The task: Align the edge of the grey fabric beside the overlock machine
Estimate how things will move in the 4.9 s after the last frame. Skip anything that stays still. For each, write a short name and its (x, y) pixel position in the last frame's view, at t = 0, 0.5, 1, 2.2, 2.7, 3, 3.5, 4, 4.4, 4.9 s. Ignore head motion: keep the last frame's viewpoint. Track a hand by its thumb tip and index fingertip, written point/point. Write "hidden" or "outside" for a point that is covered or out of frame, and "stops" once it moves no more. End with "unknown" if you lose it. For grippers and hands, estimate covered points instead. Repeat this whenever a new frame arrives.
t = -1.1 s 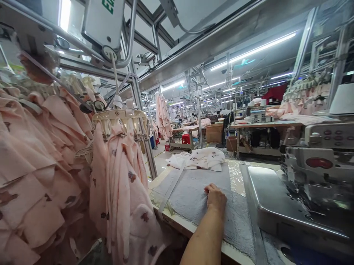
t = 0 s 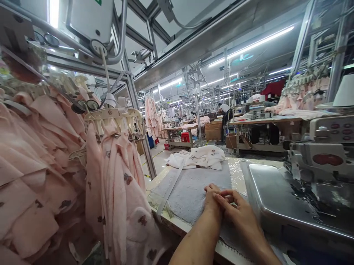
left hand: (226, 204)/(218, 200) (221, 200)/(215, 199) (220, 199)/(215, 198) (218, 199)/(215, 196) (219, 199)/(215, 197) (221, 201)/(217, 198) (222, 201)/(216, 198) (222, 201)/(216, 198) (224, 204)/(216, 199) (224, 204)/(216, 200)
right hand: (219, 194)/(221, 196) (222, 199)/(220, 197) (221, 201)/(217, 200) (222, 199)/(219, 200) (222, 200)/(219, 199) (228, 201)/(223, 194) (228, 204)/(224, 197) stops

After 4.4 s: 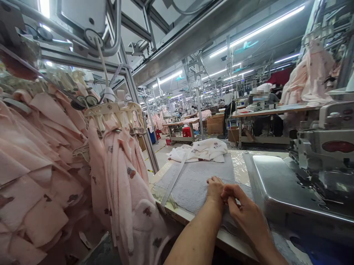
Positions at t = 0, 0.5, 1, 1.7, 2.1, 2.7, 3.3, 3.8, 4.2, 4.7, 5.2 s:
left hand: (226, 195)/(218, 190) (227, 195)/(218, 191) (227, 195)/(219, 191) (226, 194)/(219, 191) (226, 194)/(218, 190) (223, 192)/(218, 189) (223, 192)/(218, 188) (225, 192)/(218, 189) (225, 192)/(219, 190) (221, 189)/(218, 189) (222, 190)/(218, 189)
right hand: (230, 196)/(223, 191) (230, 196)/(224, 192) (230, 197)/(223, 191) (229, 197)/(221, 190) (228, 197)/(221, 191) (228, 197)/(217, 191) (228, 198)/(218, 192) (225, 198)/(217, 191) (226, 198)/(218, 191) (224, 194)/(221, 190) (222, 194)/(220, 191)

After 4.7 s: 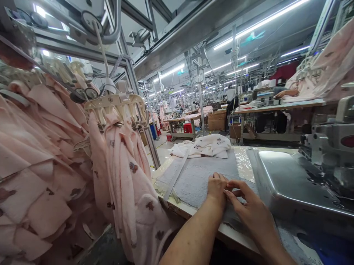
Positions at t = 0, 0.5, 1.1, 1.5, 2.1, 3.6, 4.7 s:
left hand: (225, 185)/(222, 185) (226, 185)/(222, 184) (228, 186)/(222, 184) (227, 186)/(222, 184) (228, 186)/(223, 184) (230, 193)/(229, 194) (235, 197)/(230, 195)

